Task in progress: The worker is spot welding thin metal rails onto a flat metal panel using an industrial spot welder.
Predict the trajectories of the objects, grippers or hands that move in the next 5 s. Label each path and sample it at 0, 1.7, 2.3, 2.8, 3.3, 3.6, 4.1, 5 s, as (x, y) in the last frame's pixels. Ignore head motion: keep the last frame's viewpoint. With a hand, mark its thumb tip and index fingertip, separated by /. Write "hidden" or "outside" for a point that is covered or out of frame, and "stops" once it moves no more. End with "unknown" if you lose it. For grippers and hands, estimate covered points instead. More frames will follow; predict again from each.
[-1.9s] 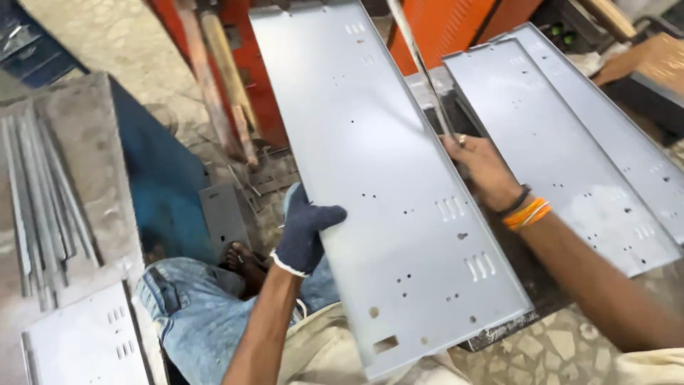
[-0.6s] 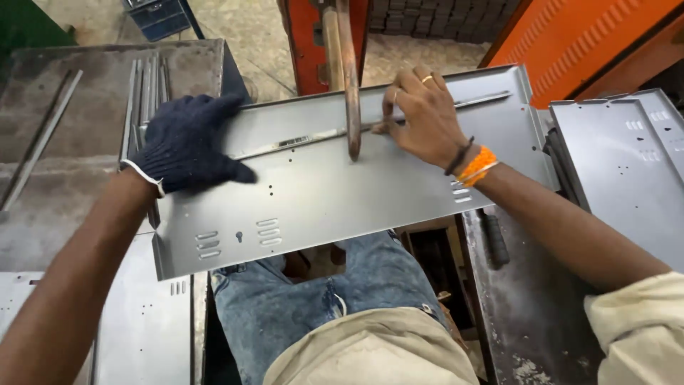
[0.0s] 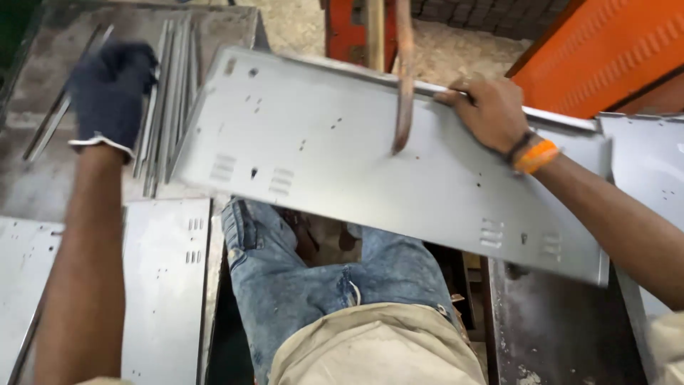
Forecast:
long metal guide bar: (427, 89) (408, 91) (412, 91) (416, 89) (422, 86) (410, 88) (405, 91) (405, 91)
thin metal rail: (62, 94) (129, 94) (225, 115) (321, 135) (429, 99) (414, 99) (407, 101) (407, 100)
left hand: (142, 64)/(151, 59) (128, 212)/(140, 209) unknown
right hand: (443, 97)/(445, 96) (428, 91)/(435, 85) (428, 86)/(435, 84) (429, 87)/(439, 85) (429, 97)/(432, 82) (436, 95)/(435, 82) stops

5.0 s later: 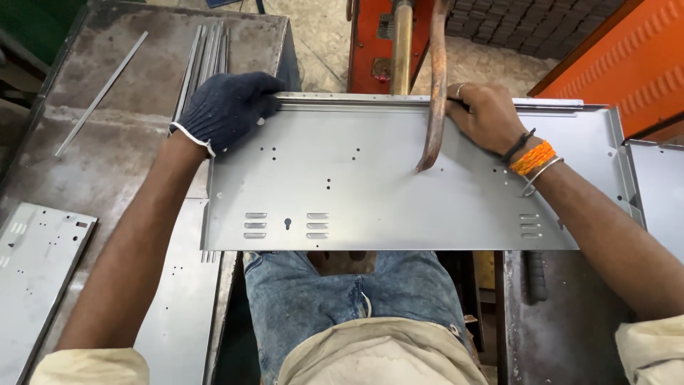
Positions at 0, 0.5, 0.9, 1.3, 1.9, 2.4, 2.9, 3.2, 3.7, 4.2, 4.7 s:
grey sheet metal panel with vents: (411, 176) (413, 178) (406, 206) (404, 224) (448, 232) (473, 229) (530, 241) (504, 226) (350, 218) (320, 219) (312, 211)
long metal guide bar: (417, 101) (415, 102) (426, 128) (429, 148) (474, 152) (499, 149) (540, 162) (521, 148) (379, 140) (381, 144) (345, 135)
thin metal rail: (417, 109) (413, 109) (420, 132) (421, 151) (468, 156) (494, 153) (537, 168) (517, 156) (368, 143) (375, 148) (381, 143)
left hand: (275, 100)/(279, 87) (267, 108)/(269, 94) (278, 126)/(272, 115) (278, 147)/(272, 139) (327, 151)/(328, 142) (351, 146)/(355, 134) (360, 115)/(378, 85) (375, 134)/(379, 108) (246, 138)/(235, 125) (381, 154)/(368, 148) (378, 151)/(359, 145)
right hand: (447, 104)/(445, 98) (441, 105)/(454, 103) (443, 132)/(461, 136) (445, 153)/(469, 160) (486, 164)/(506, 159) (507, 159)/(534, 157) (544, 168)/(568, 162) (525, 162)/(555, 163) (464, 154)/(474, 154) (430, 151)/(449, 158) (434, 156)/(439, 146)

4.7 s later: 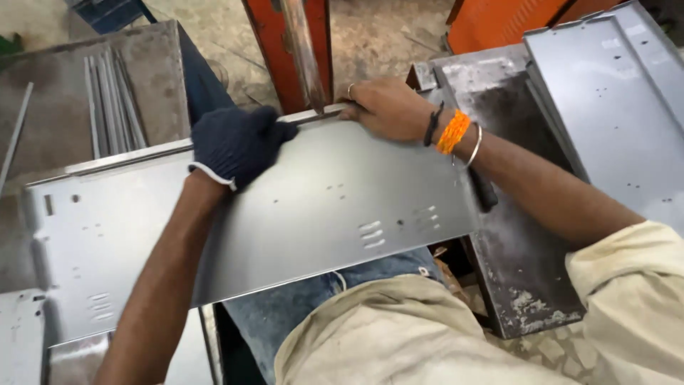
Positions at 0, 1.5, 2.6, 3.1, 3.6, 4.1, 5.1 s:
grey sheet metal panel with vents: (256, 214) (288, 259) (119, 330) stops
long metal guide bar: (251, 129) (301, 194) (291, 222) (435, 210) (594, 168) (582, 129) (467, 81)
thin metal rail: (299, 125) (302, 199) (66, 333) stops
grey sheet metal panel with vents: (609, 112) (609, 112) (609, 112) (609, 112) (683, 126) (642, 130) (316, 160)
left hand: (289, 134)/(270, 135) (312, 217)/(288, 196) (77, 341)/(69, 341) (404, 207)/(413, 210) (486, 201)/(486, 201) (539, 176)/(534, 162) (245, 187)/(237, 159)
right hand: (346, 121)/(350, 110) (370, 185)/(361, 159) (336, 221)/(344, 215) (424, 221)/(441, 216) (581, 151)/(591, 146) (552, 118)/(550, 124) (479, 93)/(472, 93)

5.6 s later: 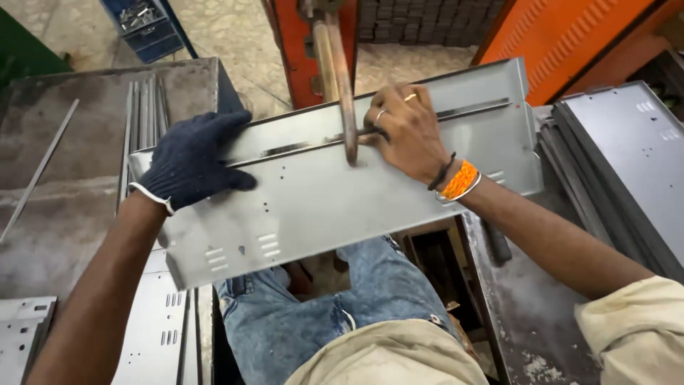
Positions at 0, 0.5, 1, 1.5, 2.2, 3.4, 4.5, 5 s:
long metal guide bar: (353, 137) (354, 112) (371, 115) (376, 117) (365, 114) (356, 111) (341, 109) (341, 110)
grey sheet metal panel with vents: (342, 176) (347, 188) (328, 182) (323, 171) (333, 186) (359, 184) (350, 178) (349, 180)
thin metal rail: hidden hidden hidden (177, 189) (187, 302) (357, 121) (348, 115) (343, 117)
left hand: (255, 181)/(246, 114) (223, 133)/(228, 123) (149, 206)/(147, 204) (173, 207)/(169, 210) (163, 251)/(175, 250) (247, 137)/(229, 137) (195, 140)/(193, 125) (198, 140)/(198, 122)
right hand: (364, 139)/(374, 123) (366, 108)/(374, 104) (384, 122)/(390, 118) (387, 125)/(396, 121) (377, 119)/(381, 115) (371, 115)/(369, 104) (361, 112)/(370, 105) (362, 113)/(361, 107)

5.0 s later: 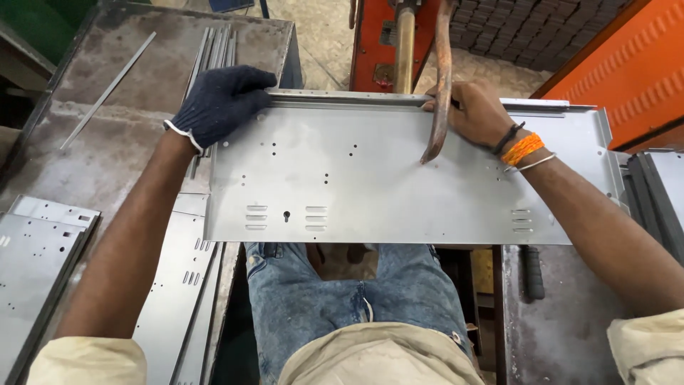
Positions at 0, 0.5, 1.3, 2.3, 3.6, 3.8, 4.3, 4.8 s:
long metal guide bar: (411, 99) (405, 101) (410, 133) (475, 156) (472, 143) (466, 143) (456, 140) (377, 136)
grey sheet metal panel with vents: (406, 171) (403, 174) (389, 210) (462, 232) (459, 223) (451, 223) (423, 221) (332, 210)
thin metal rail: (411, 107) (404, 108) (408, 139) (473, 161) (471, 149) (464, 149) (454, 146) (371, 141)
left hand: (268, 98)/(271, 80) (270, 98)/(269, 92) (269, 128)/(262, 120) (334, 146)/(335, 139) (348, 143)/(340, 105) (331, 151)/(322, 125) (310, 131)/(303, 111) (285, 135)/(273, 89)
right hand: (430, 108)/(430, 102) (436, 104)/(449, 104) (439, 138)/(457, 141) (497, 160)/(513, 158) (483, 153)/(517, 161) (468, 152)/(505, 157) (514, 156)/(524, 141) (437, 146)/(452, 150)

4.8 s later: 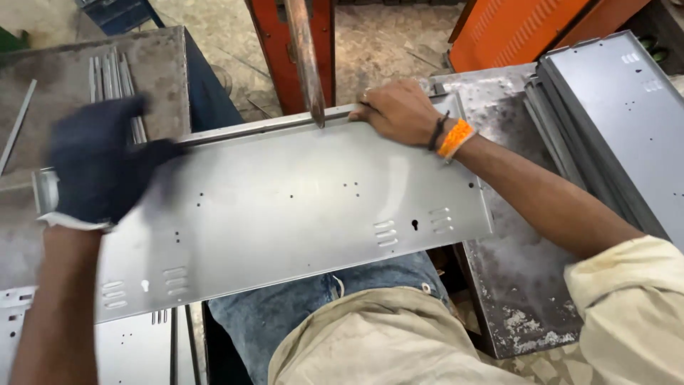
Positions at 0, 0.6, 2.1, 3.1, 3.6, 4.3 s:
long metal guide bar: (289, 121) (246, 134) (223, 154) (301, 198) (361, 171) (272, 215)
grey sheet metal panel with vents: (273, 209) (247, 223) (195, 256) (281, 271) (281, 281) (127, 374)
thin metal rail: (289, 127) (293, 129) (229, 159) (301, 203) (214, 250) (51, 363)
left hand: (189, 149)/(156, 104) (282, 133)/(273, 126) (225, 170)/(213, 164) (309, 217)/(297, 197) (287, 220)/(281, 206) (56, 361)/(45, 359)
right hand: (354, 113)/(370, 111) (344, 119)/(358, 113) (371, 122)/(348, 107) (357, 194)/(346, 167) (360, 181)/(363, 173) (332, 213)/(337, 208)

